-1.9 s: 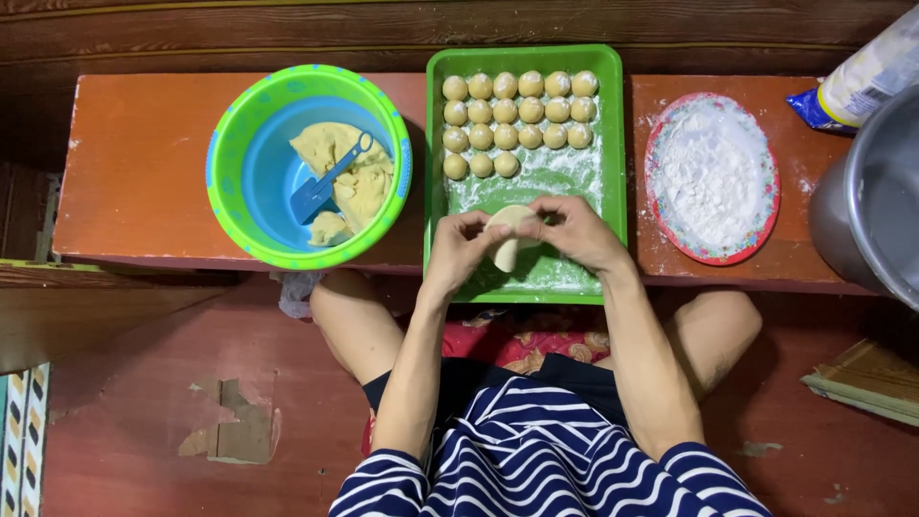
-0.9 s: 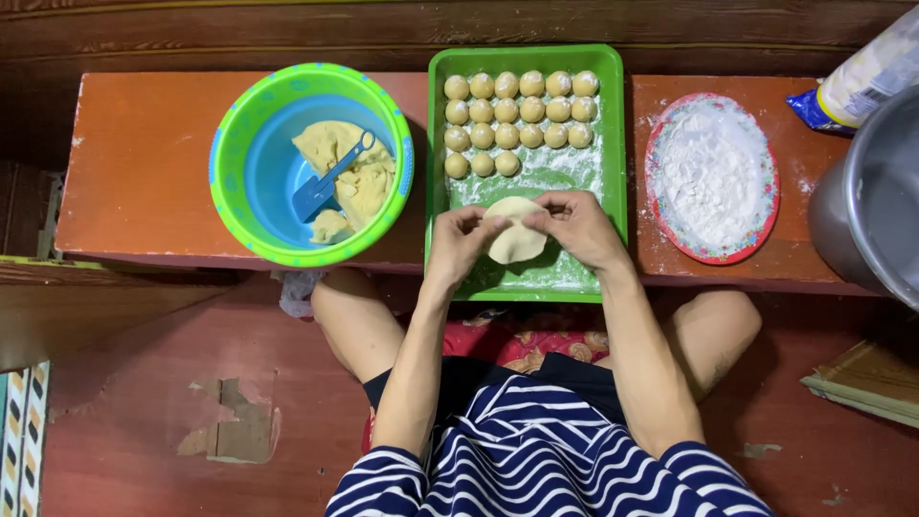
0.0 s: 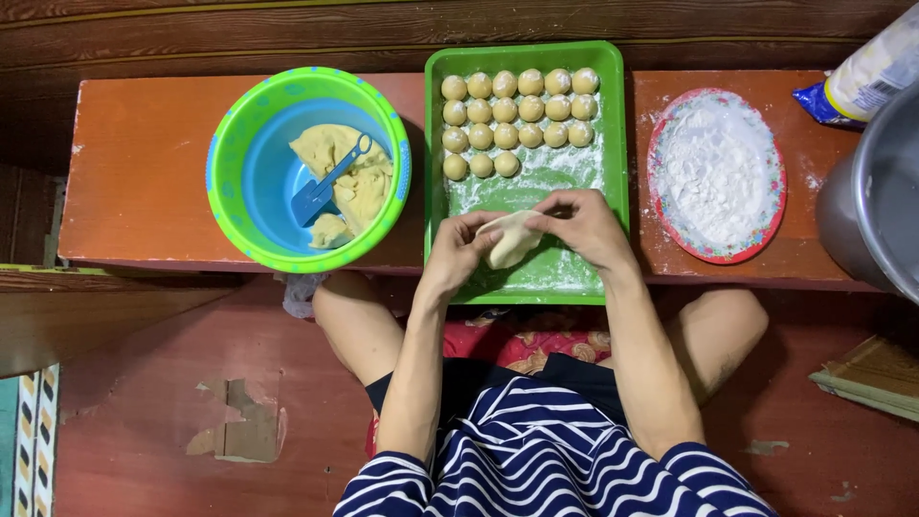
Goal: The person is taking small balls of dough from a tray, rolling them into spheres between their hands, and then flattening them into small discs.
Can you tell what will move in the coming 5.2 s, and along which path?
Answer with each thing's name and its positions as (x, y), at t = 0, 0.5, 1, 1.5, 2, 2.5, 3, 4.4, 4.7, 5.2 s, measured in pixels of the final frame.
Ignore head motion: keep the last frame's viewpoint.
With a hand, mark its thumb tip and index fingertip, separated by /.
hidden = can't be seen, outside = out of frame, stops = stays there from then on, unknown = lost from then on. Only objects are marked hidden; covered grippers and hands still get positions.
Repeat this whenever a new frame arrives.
flattened piece of pale dough: (513, 237) (515, 231) (523, 224) (522, 225) (533, 217) (535, 223) (548, 252) (524, 234) (524, 228) (534, 239)
left hand: (507, 230)/(514, 211) (514, 243)/(508, 231) (507, 212)/(506, 203) (527, 225)/(521, 209) (521, 226)/(513, 205) (529, 229)/(519, 212) (533, 224)/(524, 215) (526, 243)/(521, 223) (520, 231)/(514, 219) (532, 242)/(526, 223)
right hand: (524, 225)/(528, 210) (523, 220)/(522, 209) (534, 225)/(528, 204) (536, 218)/(534, 205) (542, 215)/(542, 211) (547, 218)/(549, 224) (539, 223)/(539, 216) (534, 225)/(537, 220) (544, 227)/(542, 221) (545, 234)/(542, 231)

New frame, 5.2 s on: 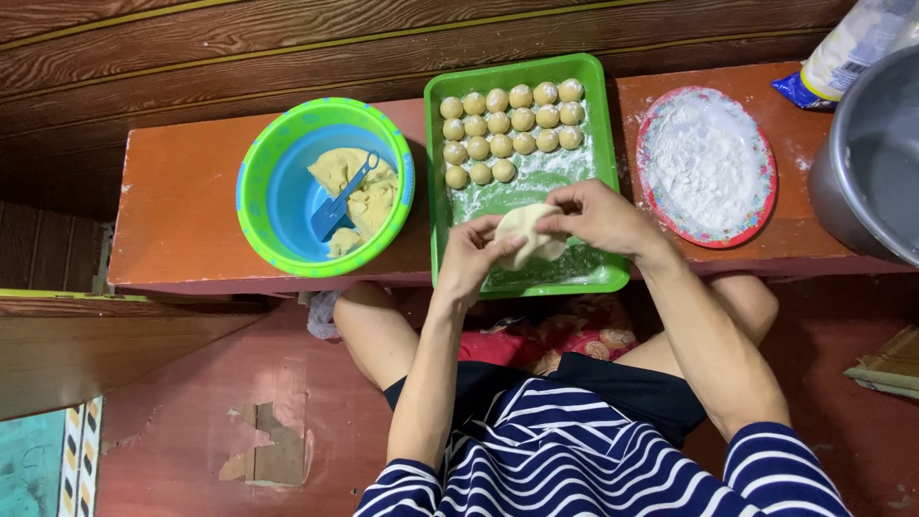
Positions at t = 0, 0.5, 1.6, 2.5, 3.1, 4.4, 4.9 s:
flattened piece of pale dough: (530, 234) (534, 243) (532, 222) (490, 226) (504, 237) stops
left hand: (528, 237)/(522, 220) (519, 224)/(520, 221) (512, 211)/(512, 208) (407, 215)/(480, 165) (423, 228)/(505, 178) (411, 224)/(475, 165) (416, 228)/(473, 168)
right hand: (539, 228)/(537, 226) (537, 232)/(536, 230) (543, 198)/(541, 196) (524, 255)/(506, 212) (519, 278)/(515, 266) (519, 319)/(516, 300) (534, 333)/(536, 284)

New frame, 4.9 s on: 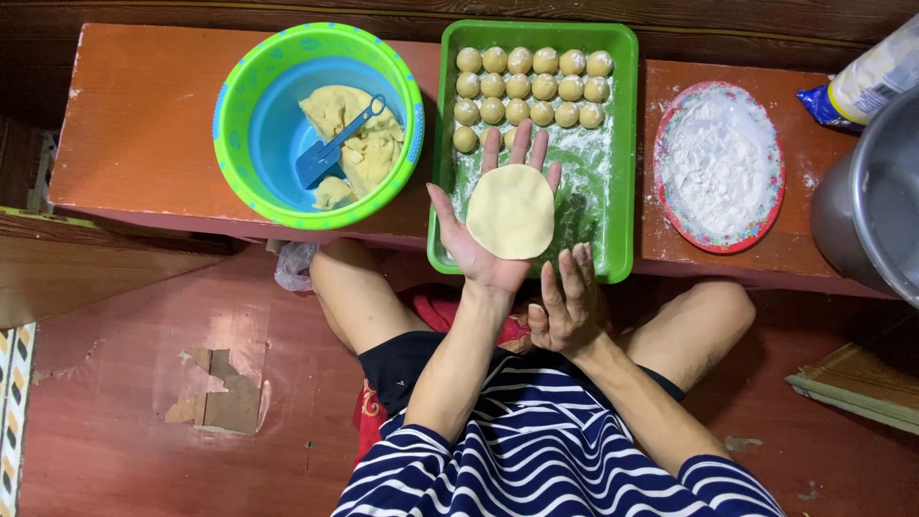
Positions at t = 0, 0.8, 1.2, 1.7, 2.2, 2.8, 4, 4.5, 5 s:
flattened piece of pale dough: (511, 211) (512, 214) (526, 231) (527, 231) (506, 220) (519, 226) (517, 244) (526, 247) (515, 249)
left hand: (423, 185)/(494, 127) (432, 184)/(505, 132) (454, 176)/(556, 151) (458, 180)/(551, 149) (424, 185)/(499, 134) (435, 195)/(512, 138) (433, 199)/(531, 150) (457, 196)/(553, 163) (454, 198)/(553, 170)
right hand: (531, 312)/(542, 263) (531, 291)/(532, 241) (528, 285)/(522, 273) (527, 253)/(533, 236) (486, 314)/(491, 265) (559, 261)/(569, 200) (555, 244)/(574, 166) (550, 259)/(544, 203) (529, 289)/(517, 226)

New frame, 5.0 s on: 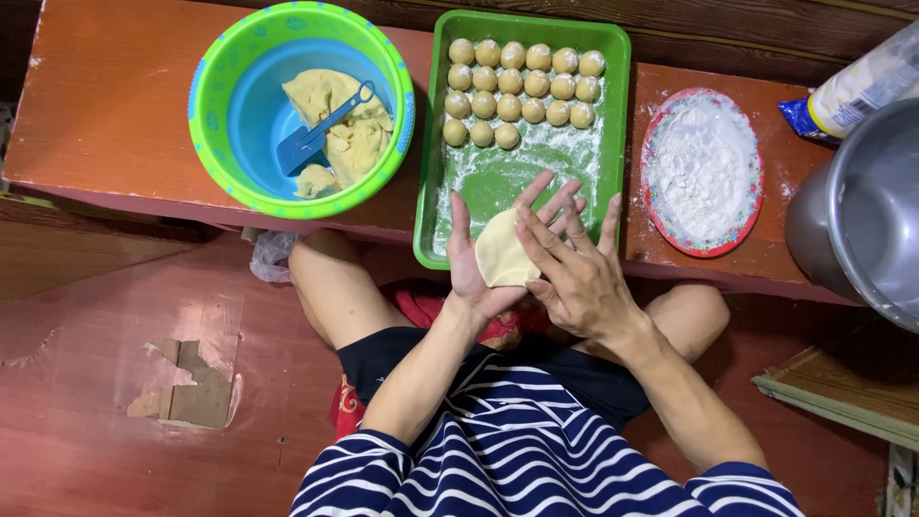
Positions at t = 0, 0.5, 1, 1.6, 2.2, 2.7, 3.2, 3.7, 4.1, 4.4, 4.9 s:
flattened piece of pale dough: (508, 248) (530, 292) (526, 290) (505, 265) (487, 227) (488, 234) (484, 240) (489, 238) (481, 239) (490, 249) (504, 254)
left hand: (448, 194)/(549, 170) (479, 216)/(595, 260) (472, 217)/(571, 245) (447, 194)/(556, 183) (401, 212)/(487, 147) (395, 211)/(472, 143) (387, 215)/(456, 146) (390, 218)/(466, 147) (393, 198)/(468, 143) (409, 196)/(492, 152) (423, 214)/(516, 158)
right hand: (521, 290)/(511, 225) (536, 292)/(508, 242) (528, 276)/(501, 251) (505, 310)/(475, 235) (477, 249)/(502, 258) (474, 273)/(467, 233) (477, 295)/(473, 261) (487, 256)/(511, 208) (501, 288)/(530, 229) (515, 288)/(515, 272) (503, 272)/(513, 180)

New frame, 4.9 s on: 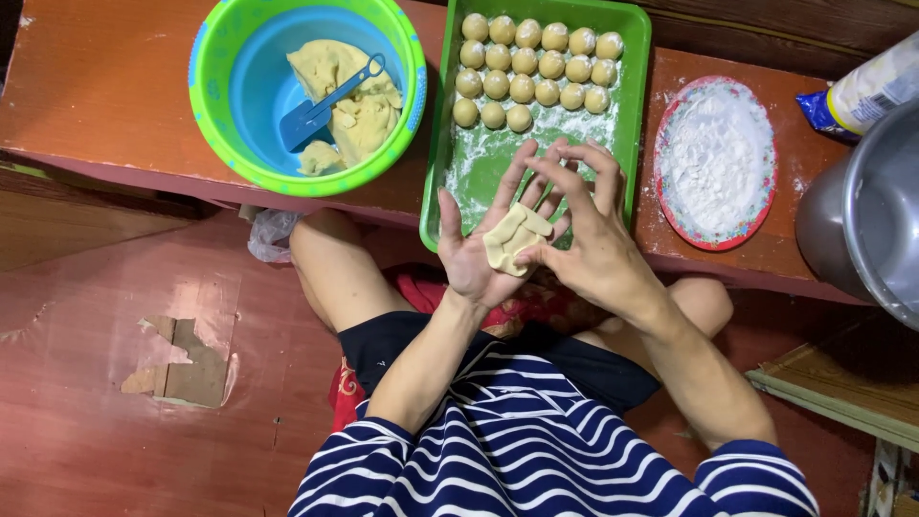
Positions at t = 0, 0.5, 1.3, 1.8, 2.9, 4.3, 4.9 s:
flattened piece of pale dough: (514, 240) (510, 238) (511, 227) (531, 255) (522, 236) (507, 222) (496, 226)
left hand: (432, 195)/(529, 140) (428, 197)/(519, 136) (447, 183)/(513, 133) (464, 186)/(563, 162) (439, 195)/(510, 143) (416, 204)/(491, 144) (414, 180)/(485, 140)
right hand: (511, 258)/(528, 162) (534, 229)/(545, 219) (517, 253)/(523, 214) (550, 220)/(545, 192) (513, 254)/(540, 253) (491, 246)/(518, 250) (496, 270)/(497, 227)

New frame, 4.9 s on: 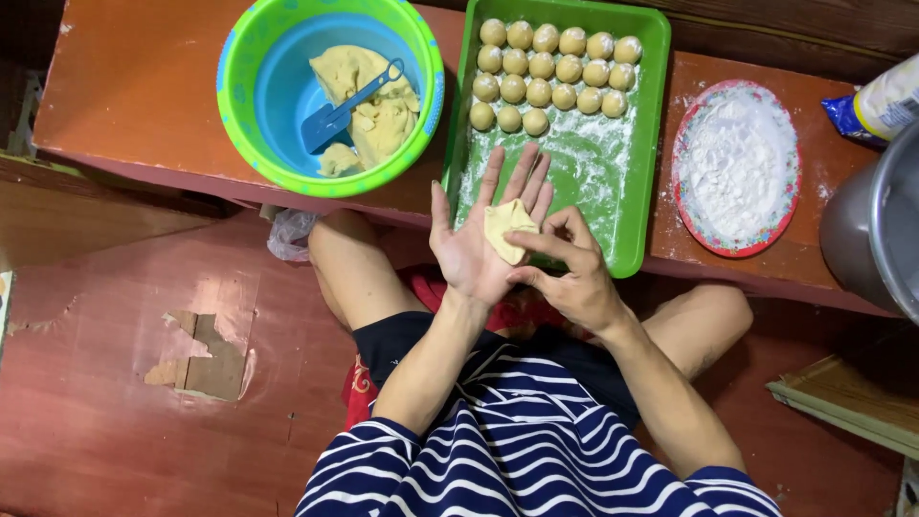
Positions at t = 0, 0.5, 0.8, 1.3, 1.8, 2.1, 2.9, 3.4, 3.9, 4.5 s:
flattened piece of pale dough: (510, 231) (528, 237) (515, 233) (530, 240) (532, 257) (525, 251) (531, 248) (529, 243) (516, 232) (529, 230)
left hand: (430, 185)/(500, 146) (457, 202)/(531, 149) (441, 183)/(520, 142) (458, 195)/(553, 153) (468, 198)/(568, 169) (466, 196)/(555, 163) (490, 191)/(574, 166) (481, 185)/(577, 165) (451, 175)/(543, 151) (467, 190)/(563, 158)
right hand: (510, 275)/(511, 232) (514, 247)/(564, 209) (561, 230)/(578, 218) (536, 247)/(569, 213) (590, 218)/(560, 222) (551, 214)/(552, 208) (549, 225)/(553, 201) (519, 226)/(555, 195) (497, 252)/(572, 179) (522, 227)/(578, 208)

